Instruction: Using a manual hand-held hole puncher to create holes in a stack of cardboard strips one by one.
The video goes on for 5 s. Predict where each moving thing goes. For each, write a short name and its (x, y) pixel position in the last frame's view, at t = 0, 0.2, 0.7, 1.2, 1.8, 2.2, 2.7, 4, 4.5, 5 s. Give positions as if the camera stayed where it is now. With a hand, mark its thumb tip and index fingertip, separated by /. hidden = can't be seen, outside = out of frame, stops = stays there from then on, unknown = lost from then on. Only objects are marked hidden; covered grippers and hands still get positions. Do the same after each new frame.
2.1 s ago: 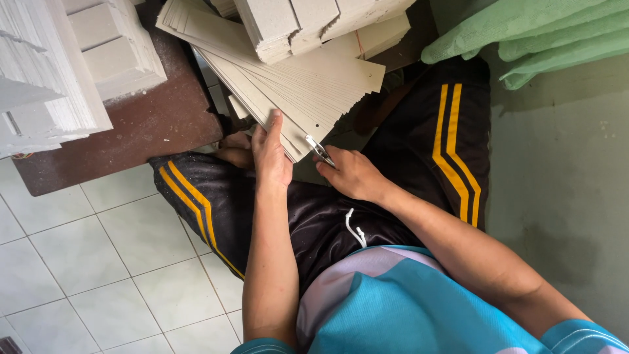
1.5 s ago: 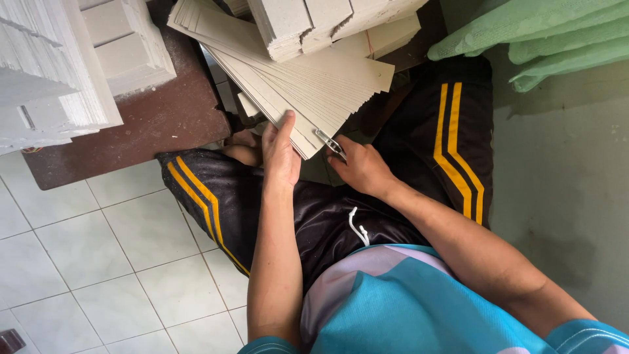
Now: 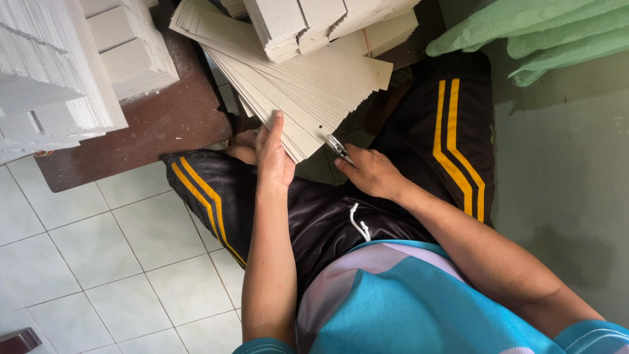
metal hand-held hole puncher: (339, 148) (339, 148) (339, 146) (340, 146) (337, 151) (334, 153) (325, 149) (324, 151) (329, 143) (331, 148)
right hand: (339, 161)/(348, 169) (339, 160)/(347, 167) (340, 159)/(348, 166) (341, 159)/(348, 166) (339, 164)/(346, 170) (334, 167)/(344, 173) (318, 169)/(330, 165) (320, 165)/(332, 172) (328, 159)/(335, 155) (332, 161)/(342, 165)

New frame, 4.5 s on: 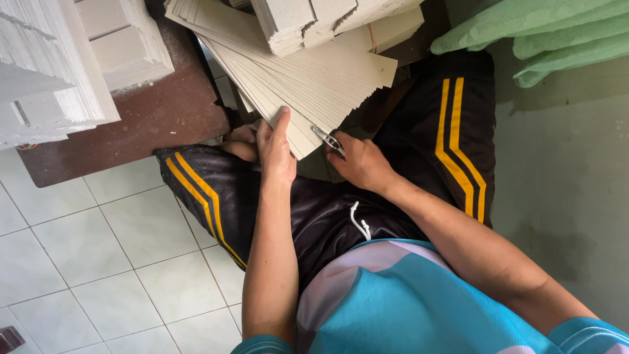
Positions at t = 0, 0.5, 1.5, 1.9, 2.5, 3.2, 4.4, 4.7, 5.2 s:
metal hand-held hole puncher: (329, 141) (331, 146) (320, 150) (326, 144) (340, 144) (334, 149) (328, 140) (330, 149) (322, 149)
left hand: (289, 110)/(283, 104) (289, 109)/(281, 108) (290, 108)/(283, 109) (284, 107)/(284, 101) (272, 104)/(282, 97) (281, 111)/(275, 113) (288, 113)/(280, 110) stops
right hand: (328, 158)/(335, 154) (332, 159)/(341, 164) (317, 168)/(322, 170) (321, 163)/(327, 157) (340, 157)/(347, 151) (333, 161)/(338, 168) (330, 155)/(334, 150) (329, 163)/(341, 165) (318, 165)/(329, 169)

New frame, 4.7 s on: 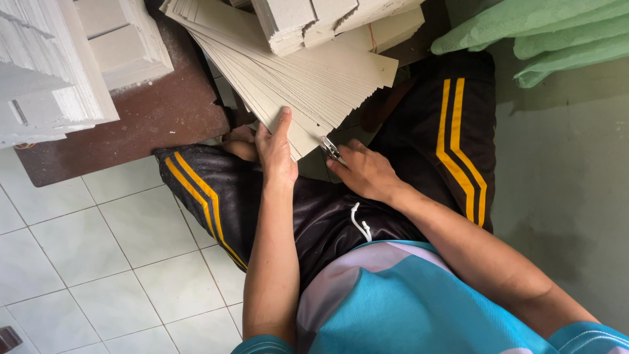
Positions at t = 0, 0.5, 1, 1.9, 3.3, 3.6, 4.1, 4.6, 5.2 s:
left hand: (288, 110)/(281, 110) (291, 109)/(282, 108) (283, 111)/(282, 104) (289, 110)/(282, 111) (293, 108)/(285, 106) (264, 103)/(273, 97) (273, 114)/(275, 108) (276, 110)/(276, 108) (279, 110)/(278, 110)
right hand: (330, 163)/(342, 165) (319, 164)/(330, 169) (322, 164)/(320, 162) (324, 167)/(335, 171) (329, 157)/(333, 143) (332, 161)/(343, 161) (333, 160)/(344, 170) (330, 164)/(338, 171) (321, 165)/(329, 169)

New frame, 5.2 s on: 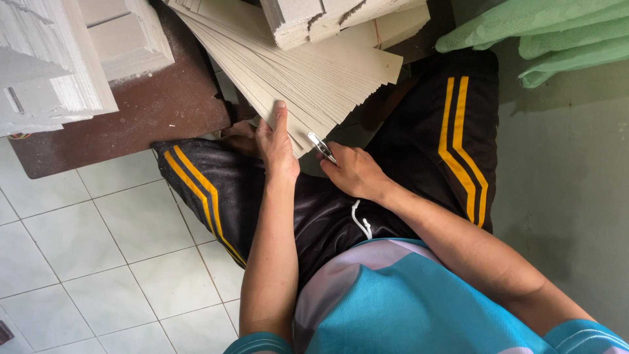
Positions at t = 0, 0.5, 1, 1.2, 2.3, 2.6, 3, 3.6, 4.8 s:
metal hand-held hole puncher: (322, 148) (326, 142) (330, 139) (331, 148) (329, 138) (328, 138) (337, 144) stops
right hand: (323, 161)/(331, 166) (327, 160)/(327, 156) (331, 153)/(340, 153) (331, 162)/(339, 160) (333, 151)/(341, 145) (334, 152)/(336, 139) (342, 156)/(345, 148) (348, 161)/(351, 156) (341, 160)/(347, 161)

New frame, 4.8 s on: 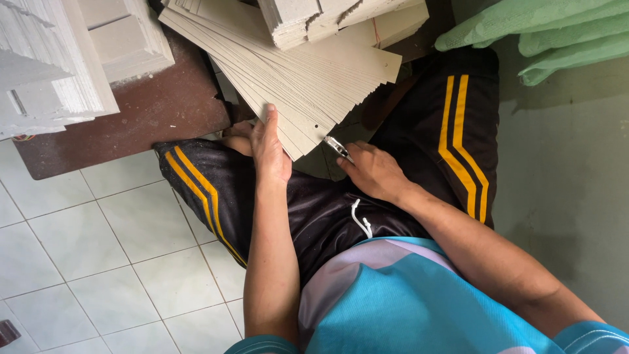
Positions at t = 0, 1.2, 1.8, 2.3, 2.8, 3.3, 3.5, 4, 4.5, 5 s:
metal hand-held hole puncher: (338, 148) (328, 144) (329, 142) (320, 152) (323, 146) (328, 140) (328, 152) (315, 155) (321, 152) (323, 162)
left hand: (272, 104)/(278, 99) (282, 108)/(283, 101) (284, 108)/(281, 106) (284, 107)/(282, 107) (278, 103)/(286, 98) (286, 107)/(286, 107) stops
right hand: (340, 160)/(347, 160) (328, 159)/(326, 158) (332, 154)/(339, 156) (316, 166)/(326, 171) (320, 164)/(321, 162) (330, 153)/(333, 145) (327, 167)/(338, 161) (312, 170)/(323, 171) (320, 168)/(327, 165) (329, 171)/(328, 159)

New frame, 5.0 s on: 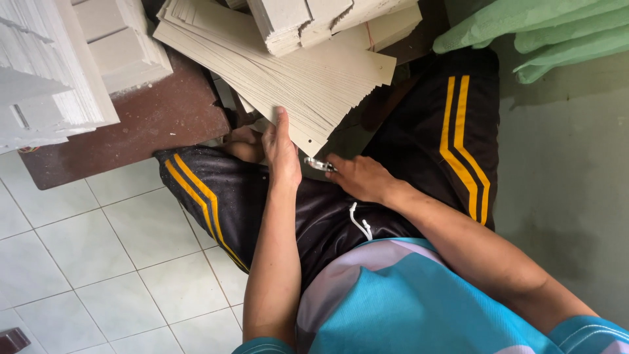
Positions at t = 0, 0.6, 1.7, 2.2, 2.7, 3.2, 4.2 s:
stack of cardboard strips: (280, 76) (278, 64) (257, 94) (221, 110) (183, 63) (183, 55) (185, 54)
metal hand-held hole puncher: (321, 165) (408, 39) (324, 149) (334, 138) (329, 134) (330, 121) (337, 119)
left hand: (280, 114)/(284, 110) (306, 86)/(303, 102) (296, 154)/(253, 132) (243, 172)/(209, 151) (185, 131)/(167, 98) (190, 102)/(158, 77) (191, 87)/(168, 69)
right hand: (328, 174)/(327, 162) (395, 50)/(385, 61) (315, 164)/(309, 172) (323, 148)/(316, 152) (317, 142)/(313, 148) (317, 129)/(314, 137) (328, 126)/(324, 133)

